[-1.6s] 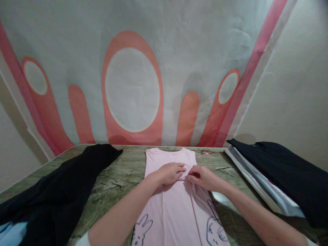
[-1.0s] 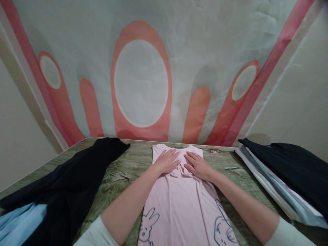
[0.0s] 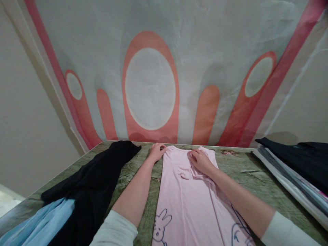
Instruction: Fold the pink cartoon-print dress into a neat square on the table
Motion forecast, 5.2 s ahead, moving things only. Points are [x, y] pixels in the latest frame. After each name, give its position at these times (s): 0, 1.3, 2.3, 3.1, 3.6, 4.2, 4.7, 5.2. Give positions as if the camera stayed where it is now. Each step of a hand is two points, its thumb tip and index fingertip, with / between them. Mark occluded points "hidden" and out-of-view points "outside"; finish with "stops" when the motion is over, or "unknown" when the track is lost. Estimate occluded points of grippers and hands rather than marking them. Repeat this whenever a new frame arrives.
pink cartoon-print dress: [192, 193] [193, 194] [194, 199] [194, 198] [196, 199] [196, 203] stops
left hand: [167, 149]/[166, 148] [165, 148]/[164, 146] [185, 161]/[185, 158] [189, 166]/[192, 167] [187, 168]/[193, 159] [181, 185]/[180, 171] [211, 182]/[209, 182] [208, 179]/[206, 179]
right hand: [191, 156]/[189, 155] [191, 158]/[188, 155] [201, 177]/[198, 175] [201, 180]/[195, 180] [202, 181]/[194, 177] [215, 178]/[212, 176] [222, 185]/[218, 184] [216, 199]/[220, 201]

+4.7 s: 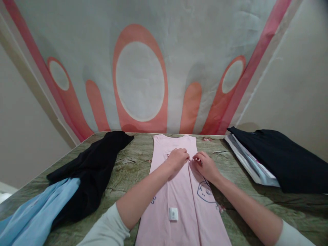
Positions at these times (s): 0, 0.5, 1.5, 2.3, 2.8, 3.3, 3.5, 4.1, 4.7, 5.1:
pink cartoon-print dress: [178, 177] [177, 176] [178, 176] [178, 177] [178, 177] [179, 179] [179, 178] [183, 172] stops
left hand: [188, 160]/[188, 160] [187, 158]/[186, 159] [186, 156]/[186, 156] [192, 162]/[192, 163] [189, 178]/[192, 175] [189, 209]/[200, 203] [167, 182]/[171, 169] [170, 168]/[170, 157] [151, 174]/[154, 172] [157, 174]/[156, 171]
right hand: [196, 161]/[193, 161] [191, 170]/[193, 171] [194, 171]/[194, 174] [194, 171]/[192, 173] [201, 173]/[196, 167] [200, 178]/[191, 174] [198, 179]/[190, 172] [206, 173]/[200, 163] [196, 171]/[192, 164] [174, 165]/[172, 158]

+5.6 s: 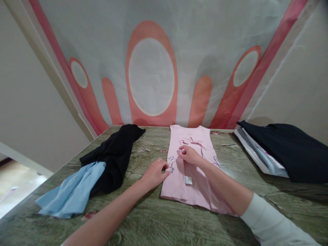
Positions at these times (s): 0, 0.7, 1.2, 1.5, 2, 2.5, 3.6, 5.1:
pink cartoon-print dress: [193, 160] [192, 160] [191, 159] [191, 159] [191, 159] [191, 160] [191, 159] [203, 169]
left hand: [169, 173]/[169, 170] [169, 154]/[169, 154] [166, 153]/[167, 156] [171, 145]/[167, 149] [171, 142]/[169, 141] [169, 138]/[169, 142] [174, 158]/[175, 155] [168, 187]/[165, 182]
right hand: [181, 155]/[179, 150] [181, 151]/[181, 147] [181, 152]/[180, 149] [180, 152]/[180, 151] [182, 152]/[181, 149] [181, 152]/[180, 151] [183, 151]/[181, 148] [192, 128]/[194, 129]

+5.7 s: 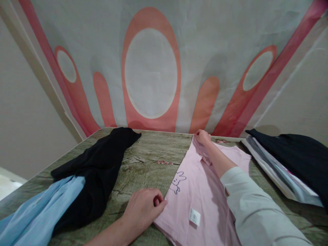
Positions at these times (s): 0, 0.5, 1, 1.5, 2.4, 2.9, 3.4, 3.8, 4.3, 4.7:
pink cartoon-print dress: [211, 187] [210, 187] [209, 186] [210, 186] [208, 179] stops
left hand: [165, 201]/[162, 205] [162, 205]/[161, 210] [158, 204]/[158, 208] [172, 231]/[171, 223] outside/[203, 241] [178, 158]/[180, 156] [171, 159]/[177, 163] [173, 160]/[179, 162] [175, 158]/[182, 157] [176, 157]/[180, 157]
right hand: [195, 134]/[196, 135] [196, 132]/[197, 133] [195, 133]/[197, 134] [194, 135]/[193, 134] [180, 150]/[178, 143] [184, 149]/[178, 144] [185, 149]/[178, 144] [185, 148]/[179, 144] [187, 163]/[183, 163] [187, 167]/[181, 166]

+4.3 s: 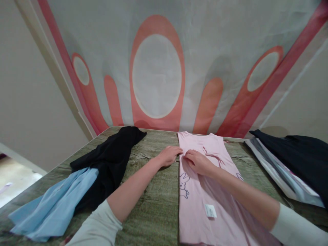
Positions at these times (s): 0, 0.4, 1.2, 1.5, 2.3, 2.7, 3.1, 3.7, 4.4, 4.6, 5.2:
left hand: [178, 155]/[184, 155] [179, 155]/[183, 155] [177, 155]/[183, 153] [178, 155]/[184, 154] [183, 159]/[183, 152] [183, 163]/[183, 151] [185, 162]/[187, 153] [183, 160]/[185, 152] [199, 175]/[198, 162] [201, 179]/[200, 164] [198, 181]/[194, 163]
right hand: [190, 161]/[185, 160] [189, 164]/[183, 163] [186, 176]/[182, 179] [185, 181]/[181, 182] [181, 242]/[168, 222] outside/[166, 229] [199, 212]/[191, 200] [205, 225]/[195, 210] [229, 175]/[220, 167] [235, 189]/[223, 178] [235, 205]/[225, 185]

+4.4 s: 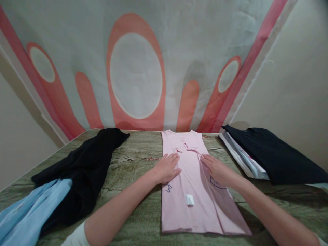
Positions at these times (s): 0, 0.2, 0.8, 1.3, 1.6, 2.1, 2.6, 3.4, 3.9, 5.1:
pink cartoon-print dress: [189, 170] [188, 170] [188, 173] [184, 175] [183, 171] [183, 169] [182, 170] [181, 169] [182, 172] [183, 177]
left hand: [181, 170]/[180, 158] [183, 173]/[182, 159] [180, 176]/[177, 159] [169, 159]/[169, 151] [168, 148]/[168, 141] [161, 140]/[162, 136] [160, 136]/[159, 136] [165, 137]/[168, 136] [173, 145]/[174, 138] [176, 161]/[178, 151]
right hand: [206, 166]/[199, 160] [211, 177]/[202, 170] [211, 191]/[203, 175] [188, 158]/[184, 156] [172, 150]/[170, 144] [172, 151]/[170, 144] [172, 151]/[170, 144] [181, 140]/[178, 135] [189, 141]/[189, 135] [194, 167]/[189, 155]

